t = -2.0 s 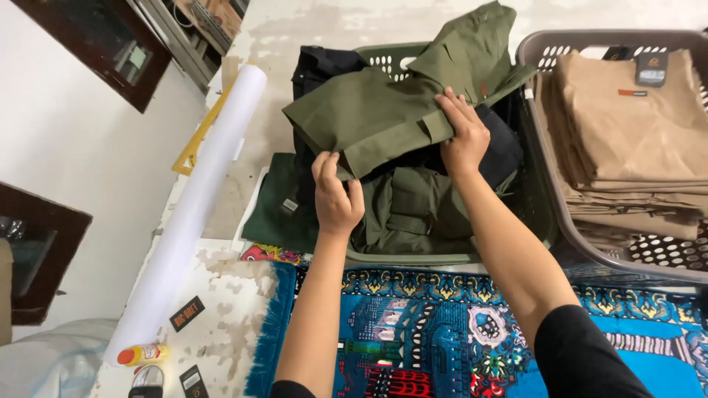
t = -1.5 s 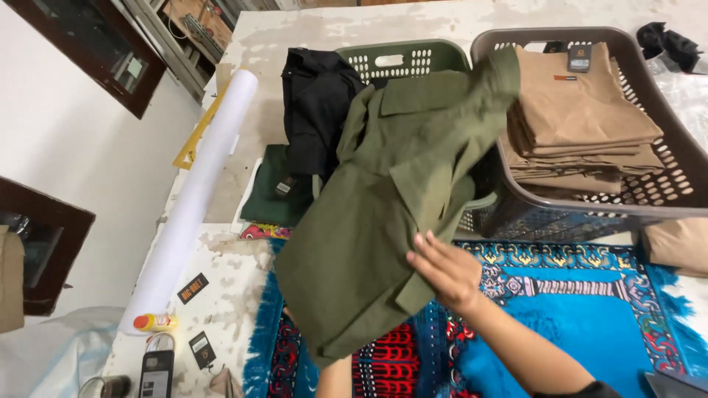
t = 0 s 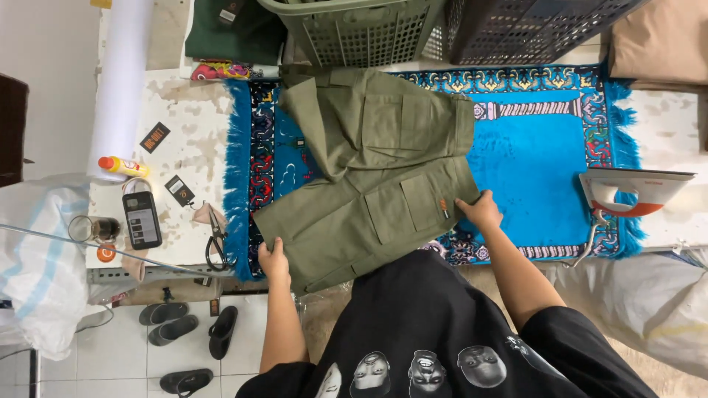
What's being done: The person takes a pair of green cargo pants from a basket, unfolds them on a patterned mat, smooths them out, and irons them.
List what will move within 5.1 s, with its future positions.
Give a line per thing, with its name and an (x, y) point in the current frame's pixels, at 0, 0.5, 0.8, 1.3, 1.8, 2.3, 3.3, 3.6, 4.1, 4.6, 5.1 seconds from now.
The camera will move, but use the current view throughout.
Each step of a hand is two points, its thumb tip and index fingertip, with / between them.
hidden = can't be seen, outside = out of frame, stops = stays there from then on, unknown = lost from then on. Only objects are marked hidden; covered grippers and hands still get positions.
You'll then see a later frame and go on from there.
olive green cargo shorts: (371, 177) (395, 185) (401, 181) (389, 176) (384, 171) (387, 163) (411, 169) (411, 169) (426, 163) (434, 164) (437, 171)
left hand: (279, 235)/(272, 235) (309, 229)/(289, 225) (302, 229)/(285, 224) (448, 274)/(429, 204) (404, 229)/(404, 215) (401, 228)/(401, 214) (364, 209)/(372, 196) (349, 197)/(356, 187) (417, 185)/(416, 153) (460, 205)/(461, 214) (471, 213)/(470, 223)
right hand: (454, 200)/(481, 194) (489, 240)/(500, 243) (494, 239)/(500, 241) (442, 242)/(439, 216) (476, 174)/(487, 157) (473, 143)/(479, 131) (468, 173)/(473, 163) (464, 165)/(479, 155) (454, 210)/(462, 205) (480, 216)/(472, 218) (499, 233)/(483, 230)

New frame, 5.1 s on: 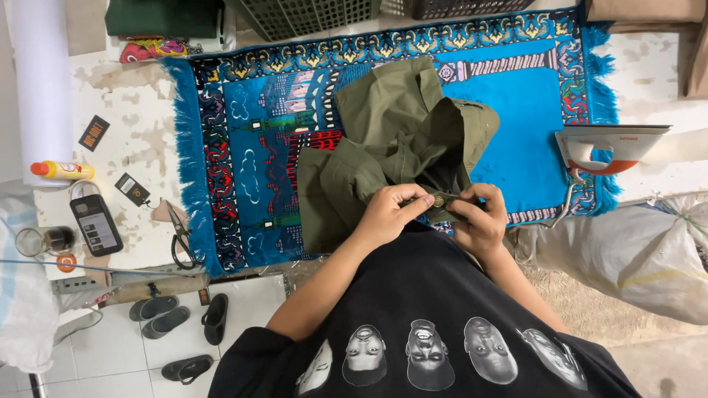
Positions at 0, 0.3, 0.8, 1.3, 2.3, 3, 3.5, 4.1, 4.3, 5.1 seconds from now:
left hand: (433, 194)/(433, 205) (427, 193)/(429, 206) (426, 199)/(426, 208) (429, 201)/(426, 209) (421, 191)/(416, 204) (408, 185)/(412, 187) (402, 182)/(406, 185) (410, 185)/(408, 200) (417, 202)/(412, 202) (411, 189)/(410, 196)
right hand: (467, 209)/(450, 208) (454, 205)/(443, 204) (442, 206)/(441, 209) (441, 204)/(440, 209) (423, 194)/(423, 191) (420, 182)/(418, 188) (418, 179)/(409, 183) (409, 189)/(406, 196) (408, 194)/(406, 196) (407, 203)/(420, 178)

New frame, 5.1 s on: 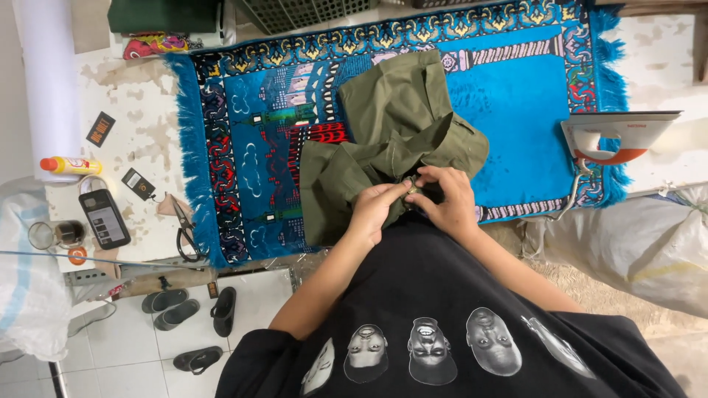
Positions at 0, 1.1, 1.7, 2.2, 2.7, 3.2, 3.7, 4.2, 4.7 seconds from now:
right hand: (407, 195)/(419, 169) (400, 199)/(417, 162) (404, 198)/(413, 175) (400, 203)/(399, 192) (408, 199)/(409, 187) (404, 202)/(419, 194) (406, 182)/(423, 199) (404, 195)/(413, 190) (400, 192)/(418, 196)

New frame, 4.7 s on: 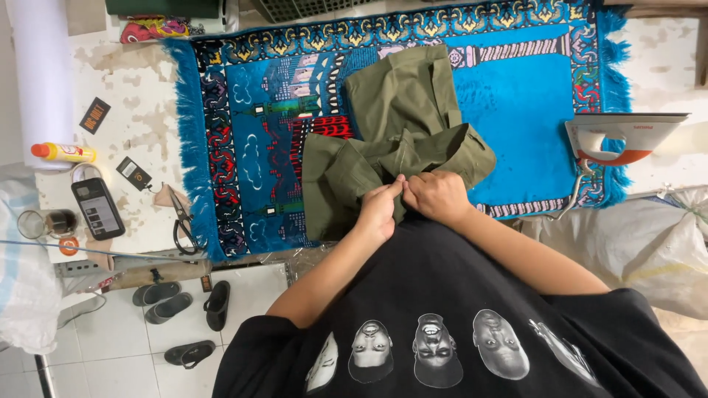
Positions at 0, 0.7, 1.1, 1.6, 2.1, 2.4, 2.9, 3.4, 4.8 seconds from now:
olive green cargo shorts: (398, 137) (396, 143) (404, 134) (401, 154) (408, 158) (448, 119) (430, 126) (400, 151) (401, 145)
left hand: (403, 174)/(407, 182) (390, 169)/(393, 188) (390, 180)/(391, 169) (350, 217)/(339, 234) (324, 169)/(318, 166) (286, 111)/(275, 93) (304, 132)/(295, 89) (283, 221)/(280, 193) (378, 215)/(371, 222)
right hand: (403, 188)/(422, 193) (455, 156)/(459, 138) (519, 109)/(519, 114) (495, 185)/(516, 197) (503, 195)/(503, 191) (643, 124)/(652, 107) (572, 197)/(562, 153) (518, 188)/(500, 185) (496, 163)/(486, 168)

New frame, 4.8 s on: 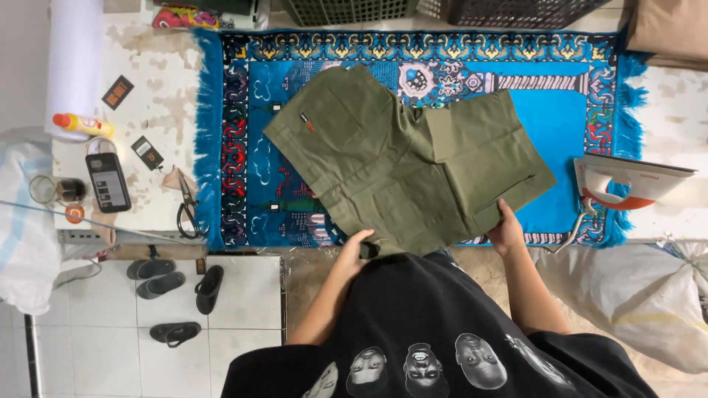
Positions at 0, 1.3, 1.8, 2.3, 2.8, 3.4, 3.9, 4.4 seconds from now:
olive green cargo shorts: (409, 160) (392, 98) (405, 98) (385, 138) (396, 161) (398, 165) (367, 116) (359, 127)
left hand: (378, 225)/(371, 231) (322, 153)/(296, 137) (303, 122)/(292, 112) (287, 186)/(271, 192) (301, 243)/(289, 237) (293, 122)/(281, 125) (264, 74)/(235, 73) (274, 197)/(259, 199)
right hand: (500, 191)/(490, 193) (409, 188)/(410, 188) (432, 120)/(431, 114) (476, 199)/(506, 203) (496, 219)/(511, 216) (492, 245)/(511, 239) (469, 210)/(482, 206) (467, 219)/(471, 210)

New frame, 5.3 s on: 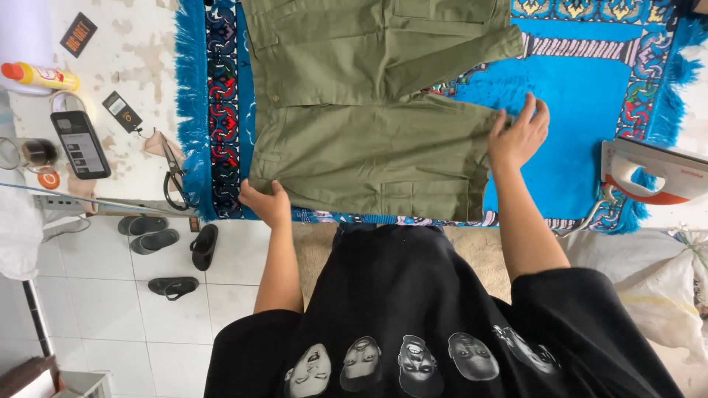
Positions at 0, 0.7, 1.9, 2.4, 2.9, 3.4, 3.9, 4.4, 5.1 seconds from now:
olive green cargo shorts: (371, 105) (372, 108) (376, 109) (372, 111) (373, 113) (374, 109) (364, 107) (369, 111) (375, 119)
left hand: (274, 183)/(245, 181) (294, 170)/(259, 162) (387, 219)/(418, 218) (321, 185)/(308, 160) (291, 126)/(277, 122) (287, 99)/(271, 103) (322, 136)/(304, 112) (368, 207)/(373, 179) (285, 187)/(246, 176)
right hand: (500, 112)/(527, 94) (441, 211)/(452, 184) (493, 162)/(519, 151) (439, 191)/(464, 167) (443, 189)/(465, 167) (416, 178)/(433, 149) (429, 178)/(449, 156) (456, 143)/(475, 124) (432, 209)/(450, 183)

